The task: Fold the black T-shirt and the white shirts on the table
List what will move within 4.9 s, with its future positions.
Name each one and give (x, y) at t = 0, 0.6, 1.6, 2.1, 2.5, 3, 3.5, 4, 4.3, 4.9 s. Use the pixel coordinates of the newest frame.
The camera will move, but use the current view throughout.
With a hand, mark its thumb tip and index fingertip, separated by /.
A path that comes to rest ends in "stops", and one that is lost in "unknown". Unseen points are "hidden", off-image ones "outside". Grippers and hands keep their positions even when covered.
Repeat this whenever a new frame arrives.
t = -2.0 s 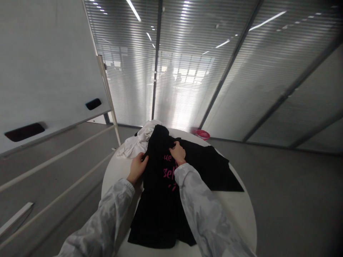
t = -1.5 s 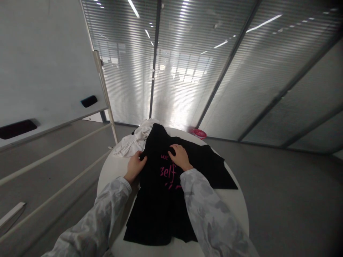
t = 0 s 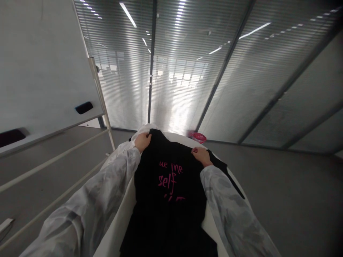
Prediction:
left hand: (170, 134)/(169, 137) (173, 134)/(172, 131) (200, 253)/(201, 225) (204, 253)/(205, 249) (198, 233)/(204, 230) (180, 189)/(184, 178) (173, 173)/(175, 174) (170, 169)/(171, 169) (169, 169)/(170, 168) (175, 176)/(177, 175)
right hand: (210, 151)/(210, 151) (218, 147)/(220, 144) (202, 173)/(204, 162) (202, 174)/(204, 163) (202, 174)/(204, 163) (203, 173)/(204, 163) (199, 176)/(197, 173) (178, 202)/(185, 206) (188, 199)/(191, 189) (186, 205)/(183, 200)

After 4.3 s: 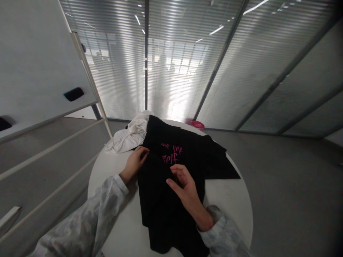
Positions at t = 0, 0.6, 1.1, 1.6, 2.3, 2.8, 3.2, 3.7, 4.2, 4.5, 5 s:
left hand: (167, 153)/(168, 152) (172, 159)/(175, 159) (165, 152)/(159, 151) (164, 149)/(162, 148) (165, 151)/(163, 148) stops
right hand: (186, 178)/(189, 169) (184, 185)/(181, 181) (182, 194)/(184, 195) (191, 194)/(194, 196) (160, 223)/(163, 208) (153, 247)/(153, 241) (170, 196)/(175, 189) (185, 188)/(183, 188) (226, 152)/(240, 151) (232, 152)/(231, 149) (191, 136)/(187, 132)

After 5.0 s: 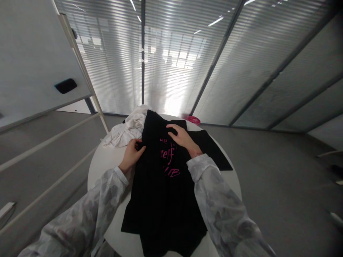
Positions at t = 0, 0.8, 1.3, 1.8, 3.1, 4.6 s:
black T-shirt with pink lettering: (165, 169) (166, 169) (167, 169) (165, 168) (173, 160) (172, 161)
left hand: (163, 146)/(160, 142) (182, 133)/(177, 136) (177, 120)/(177, 122) (175, 122)/(181, 115) (182, 116)/(181, 110) (161, 144)/(159, 148)
right hand: (189, 131)/(186, 126) (193, 141)/(194, 136) (196, 140)/(196, 135) (197, 136)/(202, 128) unknown

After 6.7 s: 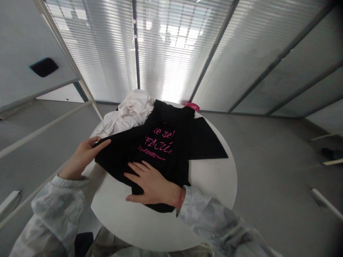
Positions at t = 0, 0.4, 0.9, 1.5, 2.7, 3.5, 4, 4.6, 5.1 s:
black T-shirt with pink lettering: (159, 148) (158, 150) (158, 151) (157, 151) (156, 150) (156, 153) (160, 156) stops
left hand: (129, 142)/(125, 145) (136, 151)/(135, 147) (139, 156)/(136, 156) (130, 149)/(126, 146) (117, 133)/(116, 138) (138, 144)/(129, 147) (161, 195)/(166, 194) (149, 155)/(142, 160) (141, 182)/(138, 169)
right hand: (145, 200)/(144, 172) (150, 193)/(153, 162) (167, 177)/(166, 170) (168, 176)/(168, 172) (158, 189)/(155, 165) (163, 151)/(158, 147) (175, 136)/(177, 129) (181, 135)/(180, 133) (170, 151)/(166, 145)

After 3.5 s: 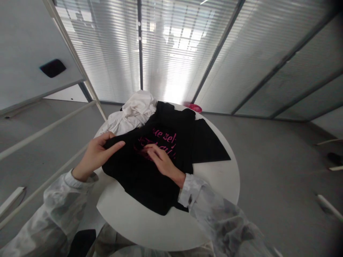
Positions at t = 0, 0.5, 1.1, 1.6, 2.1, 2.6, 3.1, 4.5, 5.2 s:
black T-shirt with pink lettering: (160, 153) (163, 156) (162, 156) (161, 157) (160, 158) (160, 160) stops
left hand: (143, 143)/(134, 147) (164, 195)/(169, 194) (152, 154)/(146, 160) (144, 181)/(142, 168) (143, 186)/(147, 172) (138, 172)/(140, 171) (142, 171)/(137, 172) (132, 187)/(137, 184) (152, 190)/(149, 181)
right hand: (167, 151)/(162, 147) (178, 137)/(180, 130) (184, 136)/(183, 134) (173, 151)/(170, 145) (175, 163)/(167, 162) (176, 149)/(174, 149) (171, 167)/(162, 156) (170, 169)/(160, 167) (169, 164)/(164, 163)

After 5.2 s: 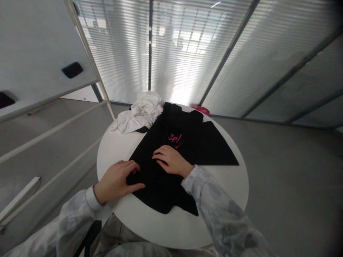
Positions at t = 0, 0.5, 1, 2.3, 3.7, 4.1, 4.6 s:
left hand: (159, 183)/(156, 175) (156, 178)/(158, 178) (174, 195)/(172, 196) (162, 154)/(157, 155) (142, 191)/(146, 193) (156, 181)/(157, 180) (154, 151)/(150, 155)
right hand: (176, 161)/(171, 159) (179, 155)/(176, 157) (181, 155)/(184, 159) (186, 144)/(186, 145) (181, 145)/(178, 145) (181, 146)/(180, 142) (209, 142)/(212, 138)

